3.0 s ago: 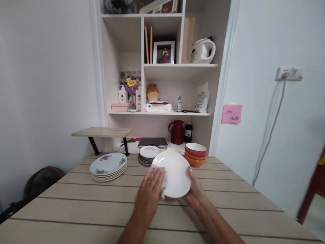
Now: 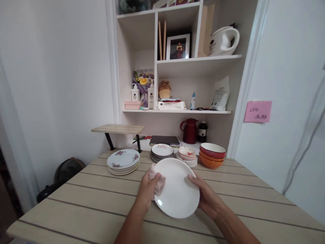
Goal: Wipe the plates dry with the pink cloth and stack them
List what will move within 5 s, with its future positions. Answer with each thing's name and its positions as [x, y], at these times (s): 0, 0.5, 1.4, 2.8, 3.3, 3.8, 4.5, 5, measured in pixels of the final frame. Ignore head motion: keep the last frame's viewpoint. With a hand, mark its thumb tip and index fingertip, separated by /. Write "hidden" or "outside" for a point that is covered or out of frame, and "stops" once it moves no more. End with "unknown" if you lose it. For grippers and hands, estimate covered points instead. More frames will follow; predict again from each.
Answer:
plain white plate: [176, 188] [177, 187] [173, 180] [179, 189] [179, 177] [176, 173] [180, 176] [169, 173]
pale pink cloth: [157, 180] [159, 181] [154, 177] [162, 179] [161, 180] [157, 178] [162, 180] [150, 176]
left hand: [162, 174]/[158, 169] [163, 175]/[162, 175] [159, 171]/[157, 167] [169, 178]/[167, 175] [167, 175]/[167, 171] [163, 172]/[163, 170] [167, 174]/[168, 172] [156, 169]/[157, 167]
right hand: [187, 177]/[183, 167] [185, 176]/[186, 169] [186, 180]/[180, 167] [188, 176]/[184, 167] [190, 170]/[189, 166] [187, 174]/[186, 162] [190, 170]/[186, 167] [180, 170]/[175, 165]

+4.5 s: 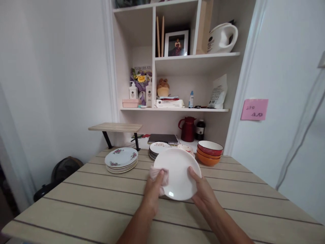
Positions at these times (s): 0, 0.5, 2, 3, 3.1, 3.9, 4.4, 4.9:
plain white plate: [177, 174] [167, 170] [170, 183] [169, 184] [170, 186] [183, 160] [165, 182] [170, 179]
pale pink cloth: [159, 178] [147, 174] [151, 175] [149, 177] [150, 177] [173, 193] [154, 178] [170, 183]
left hand: [165, 172]/[166, 170] [154, 167]/[155, 165] [158, 172]/[159, 172] [155, 173]/[156, 174] [156, 174]/[157, 176] [177, 185]/[176, 188] [162, 181]/[149, 167] [166, 189]/[165, 172]
right hand: [188, 167]/[184, 165] [178, 168]/[172, 163] [179, 173]/[173, 170] [179, 173]/[172, 171] [177, 174]/[171, 172] [193, 162]/[189, 158] [177, 170]/[169, 173] [184, 168]/[173, 171]

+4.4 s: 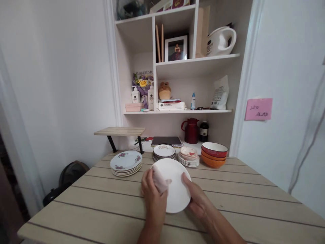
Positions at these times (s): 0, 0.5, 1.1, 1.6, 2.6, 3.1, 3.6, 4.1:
plain white plate: [170, 185] [176, 182] [165, 200] [176, 179] [172, 188] [179, 177] [168, 189] [178, 178]
pale pink cloth: [159, 180] [175, 186] [172, 185] [174, 183] [178, 182] [171, 182] [169, 182] [179, 185]
left hand: [168, 183]/[154, 169] [172, 191]/[170, 174] [171, 190]/[178, 180] [176, 193]/[183, 182] [174, 188]/[181, 178] [167, 187]/[173, 177] [168, 188]/[170, 171] [179, 192]/[188, 187]
right hand: [182, 173]/[174, 176] [189, 171]/[178, 174] [177, 175]/[169, 181] [189, 170]/[177, 173] [184, 171]/[174, 173] [192, 168]/[182, 171] [180, 174]/[170, 177] [192, 168]/[177, 171]

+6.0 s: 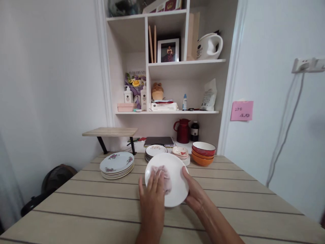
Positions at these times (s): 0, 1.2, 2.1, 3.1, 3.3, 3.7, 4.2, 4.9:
plain white plate: [167, 180] [167, 182] [159, 191] [162, 193] [166, 187] [165, 189] [171, 179] [166, 186]
pale pink cloth: [161, 179] [152, 180] [161, 182] [166, 180] [172, 187] [155, 179] [177, 188] [158, 178]
left hand: [160, 188]/[165, 175] [152, 186]/[156, 175] [161, 190]/[165, 174] [169, 193]/[171, 177] [173, 197]/[180, 185] [157, 185]/[158, 172] [179, 203]/[183, 186] [160, 187]/[159, 171]
right hand: [180, 167]/[169, 170] [178, 170]/[169, 174] [171, 173]/[161, 177] [172, 173]/[163, 177] [177, 170]/[166, 174] [176, 171]/[167, 176] [182, 167]/[170, 170] [177, 169]/[169, 173]

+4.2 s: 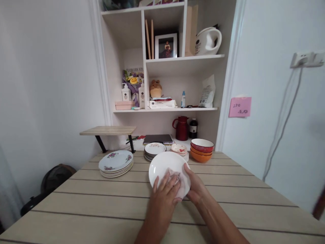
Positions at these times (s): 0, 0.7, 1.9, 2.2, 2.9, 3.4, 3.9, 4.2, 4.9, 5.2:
plain white plate: [170, 176] [165, 183] [173, 172] [159, 188] [158, 191] [169, 176] [162, 185] [166, 179] [163, 183] [160, 183]
pale pink cloth: [176, 184] [157, 176] [166, 181] [162, 180] [166, 184] [162, 182] [162, 184] [165, 178] [164, 182] [158, 181]
left hand: [178, 199]/[182, 183] [160, 184]/[158, 168] [169, 190]/[173, 178] [161, 183]/[164, 169] [165, 188]/[168, 171] [163, 189]/[164, 174] [161, 185]/[162, 171] [141, 174]/[134, 170] [150, 177]/[162, 172] [149, 177]/[160, 171]
right hand: [181, 164]/[169, 167] [176, 166]/[168, 171] [186, 162]/[175, 163] [171, 170]/[161, 173] [169, 172]/[160, 175] [181, 165]/[170, 168] [171, 172]/[162, 174] [177, 169]/[167, 171] [178, 167]/[182, 154] [162, 184]/[159, 170]

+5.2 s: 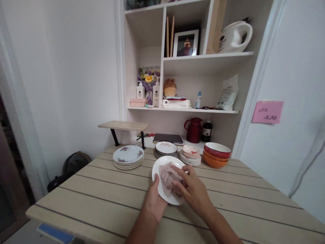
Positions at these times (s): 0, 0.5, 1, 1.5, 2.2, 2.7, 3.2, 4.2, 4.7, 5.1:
plain white plate: [172, 180] [183, 188] [169, 177] [181, 186] [179, 183] [174, 180] [171, 176] [172, 176] [173, 179] [185, 190]
pale pink cloth: [170, 178] [174, 170] [174, 179] [172, 173] [166, 180] [171, 185] [180, 176] [165, 186] [177, 178] [181, 166]
left hand: [161, 173]/[172, 169] [169, 176]/[179, 174] [157, 171]/[170, 168] [167, 175]/[178, 173] [163, 173]/[174, 171] [161, 172]/[175, 170] [157, 171]/[171, 167] [158, 172]/[169, 170] [161, 174]/[174, 170] [170, 177]/[181, 174]
right hand: [175, 182]/[172, 168] [178, 181]/[172, 168] [184, 190]/[177, 185] [178, 181]/[169, 173] [174, 188]/[163, 181] [180, 196]/[170, 189] [187, 183]/[180, 177] [177, 196]/[167, 191] [187, 186]/[178, 180] [188, 176]/[181, 167]

